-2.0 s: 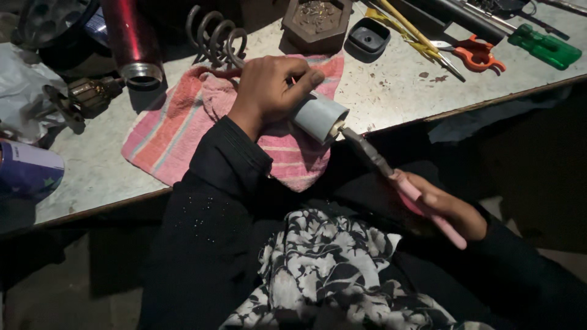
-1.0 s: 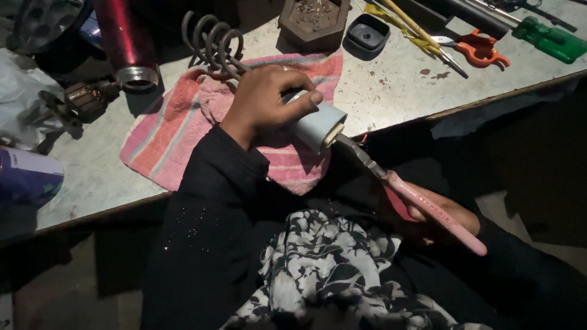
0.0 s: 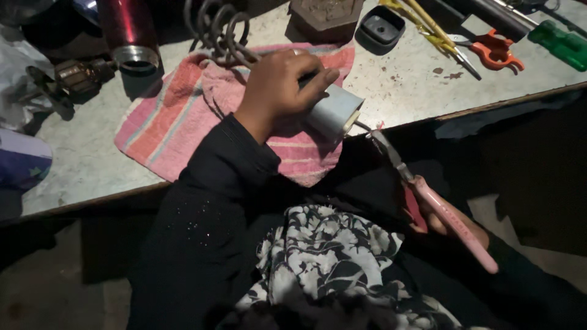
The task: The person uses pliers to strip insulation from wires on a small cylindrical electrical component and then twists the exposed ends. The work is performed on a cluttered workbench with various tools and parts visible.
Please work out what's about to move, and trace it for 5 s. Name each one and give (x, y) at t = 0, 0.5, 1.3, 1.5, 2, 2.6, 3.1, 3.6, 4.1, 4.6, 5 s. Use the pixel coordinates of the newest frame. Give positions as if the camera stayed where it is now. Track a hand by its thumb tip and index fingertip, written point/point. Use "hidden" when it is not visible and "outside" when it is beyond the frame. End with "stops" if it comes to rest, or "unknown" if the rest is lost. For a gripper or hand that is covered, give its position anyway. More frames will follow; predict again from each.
immersion heater with grey handle and metal coil: (321, 105) (334, 91) (346, 92) (352, 95) (331, 105) (356, 104) (424, 203) (341, 224) (328, 221) (326, 218) (321, 212)
pink-handled pliers: (413, 185) (410, 147) (401, 150) (394, 150) (398, 159) (452, 160) (535, 204) (423, 228) (406, 226) (406, 225) (390, 220)
left hand: (337, 75)/(319, 80) (361, 88)/(333, 67) (374, 113)/(351, 64) (368, 133)/(362, 74) (338, 150)/(350, 91) (346, 89)/(364, 55) (407, 238)/(408, 184) (353, 249)/(346, 214) (335, 233)/(335, 207) (332, 232)/(334, 200) (327, 223)/(328, 201)
right hand: (429, 214)/(393, 182) (408, 191)/(384, 160) (422, 173)/(379, 163) (384, 194)/(381, 155) (405, 190)/(418, 146) (443, 203)/(459, 134) (531, 233)/(536, 171) (430, 249)/(414, 216) (412, 249)/(392, 218) (412, 249)/(388, 219) (398, 250)/(377, 212)

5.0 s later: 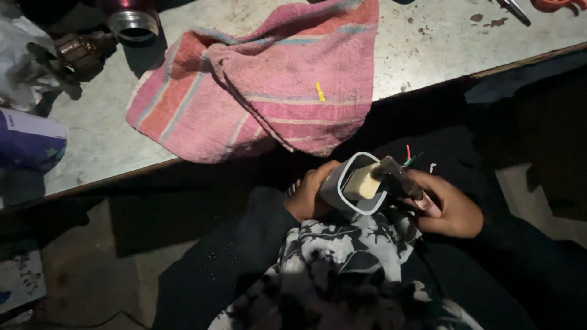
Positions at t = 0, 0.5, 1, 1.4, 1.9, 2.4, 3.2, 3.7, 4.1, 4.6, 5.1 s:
immersion heater with grey handle and metal coil: (339, 186) (335, 184) (335, 202) (330, 201) (342, 208) (342, 208) (315, 242) (290, 249) (319, 196) (347, 201) (351, 196)
pink-handled pliers: (415, 192) (426, 184) (422, 201) (410, 194) (461, 188) (425, 200) (402, 234) (385, 242) (405, 200) (428, 174) (421, 182)
left hand: (346, 197)/(347, 174) (347, 227)/(342, 159) (350, 240)/(353, 175) (345, 234)/(345, 174) (354, 241)/(353, 182) (352, 256)/(353, 177) (319, 278)/(349, 228) (294, 285)/(317, 233) (342, 238)/(343, 173) (376, 238)/(369, 174) (375, 230)/(365, 164)
right hand: (423, 224)/(401, 184) (425, 205)/(415, 169) (430, 231)/(400, 210) (414, 236)/(383, 222) (465, 194)/(464, 139) (423, 219)/(410, 190) (407, 255)/(387, 236) (394, 256)/(369, 241) (429, 217)/(394, 205) (430, 208)/(401, 188) (439, 202)/(408, 195)

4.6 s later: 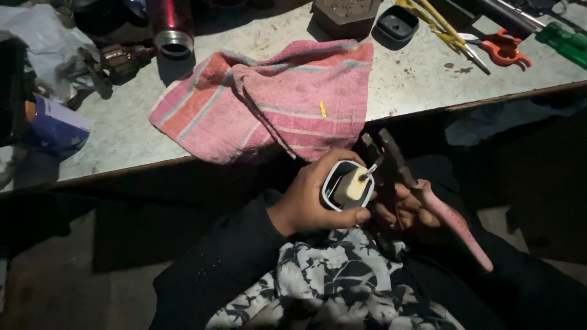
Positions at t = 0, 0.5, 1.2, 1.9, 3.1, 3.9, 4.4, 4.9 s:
immersion heater with grey handle and metal coil: (342, 187) (345, 186) (351, 201) (326, 204) (332, 181) (339, 194) (278, 232) (281, 232)
pink-handled pliers: (411, 186) (405, 195) (403, 204) (391, 224) (400, 205) (398, 216) (371, 253) (375, 251)
left hand: (365, 216)/(361, 167) (364, 214)/(358, 161) (374, 233)/(369, 171) (324, 225)/(354, 197) (341, 198)/(355, 163) (351, 219)/(366, 181) (287, 250)/(298, 231) (290, 246)/(301, 228)
right hand: (412, 216)/(388, 199) (420, 212)/(394, 208) (400, 232)/(380, 210) (398, 253)/(372, 243) (395, 229)/(383, 205) (388, 246)/(368, 224) (386, 273)/(352, 252) (388, 269)/(355, 241)

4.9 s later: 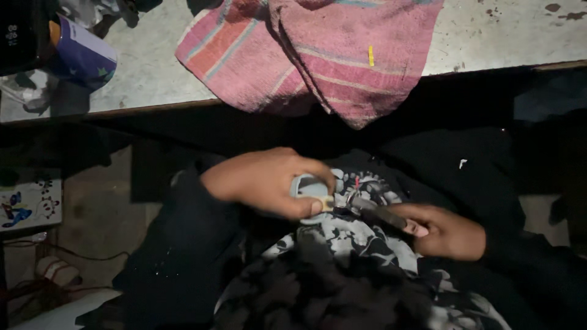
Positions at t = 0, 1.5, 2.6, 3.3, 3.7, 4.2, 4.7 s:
immersion heater with grey handle and metal coil: (306, 193) (358, 166) (390, 176) (374, 187) (379, 173) (366, 167) (373, 166)
pink-handled pliers: (404, 225) (459, 208) (447, 196) (449, 188) (452, 180) (436, 184) (448, 181)
left hand: (315, 210)/(328, 192) (385, 201)/(371, 128) (411, 212)/(409, 130) (401, 211)/(405, 163) (400, 219)/(398, 143) (384, 199)/(387, 145) (395, 208)/(391, 140)
right hand: (414, 245)/(382, 211) (448, 210)/(432, 177) (442, 224)/(445, 159) (449, 199)/(457, 148) (448, 193)/(457, 159) (417, 213)/(403, 204) (444, 198)/(438, 164)

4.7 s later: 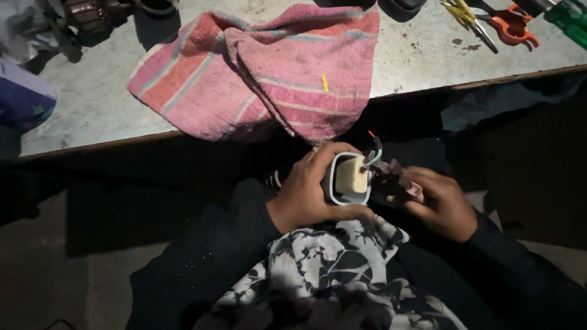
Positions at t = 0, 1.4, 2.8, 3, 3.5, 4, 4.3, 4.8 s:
immersion heater with grey handle and metal coil: (343, 180) (333, 175) (337, 168) (337, 168) (327, 165) (305, 142) (282, 137) (300, 177)
pink-handled pliers: (405, 186) (384, 167) (407, 183) (408, 186) (401, 193) (376, 180) (361, 174) (380, 194)
left hand: (368, 216)/(355, 155) (357, 183)/(355, 145) (367, 208)/(351, 137) (362, 194)/(350, 141) (351, 194)/(345, 141) (330, 177)/(323, 121) (307, 168)/(306, 113) (325, 209)/(322, 146)
right hand: (404, 202)/(394, 173) (395, 206)/(382, 171) (429, 229)/(416, 160) (432, 230)/(417, 168) (424, 238)/(393, 189) (406, 240)/(349, 196) (401, 234)/(344, 191) (383, 227)/(362, 192)

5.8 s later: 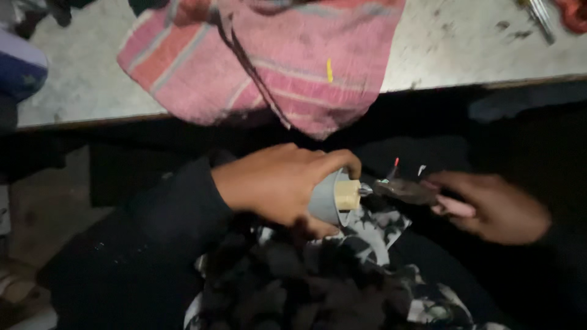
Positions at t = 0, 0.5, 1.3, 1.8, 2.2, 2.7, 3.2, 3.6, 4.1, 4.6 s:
immersion heater with grey handle and metal coil: (323, 197) (331, 192) (285, 233) (318, 197) (327, 199) (319, 194) (297, 187) (301, 196) (321, 193) (326, 215)
pink-handled pliers: (434, 197) (407, 192) (385, 240) (410, 209) (434, 195) (452, 190) (487, 163) (454, 58) (446, 20) (446, 20)
left hand: (324, 228)/(354, 177) (353, 240)/(358, 158) (282, 268)/(304, 216) (326, 245)/(350, 177) (342, 242)/(362, 173) (325, 227)/(334, 163) (305, 223)/(307, 155) (319, 237)/(318, 168) (332, 233)/(336, 170) (336, 257)/(349, 188)
right hand: (444, 221)/(425, 183) (395, 223)/(378, 197) (392, 267)/(359, 231) (440, 225)/(398, 196) (433, 231)/(410, 199) (451, 223)/(428, 192) (480, 168)/(470, 138) (466, 66)/(472, 9) (440, 178)/(434, 146) (430, 199)/(419, 201)

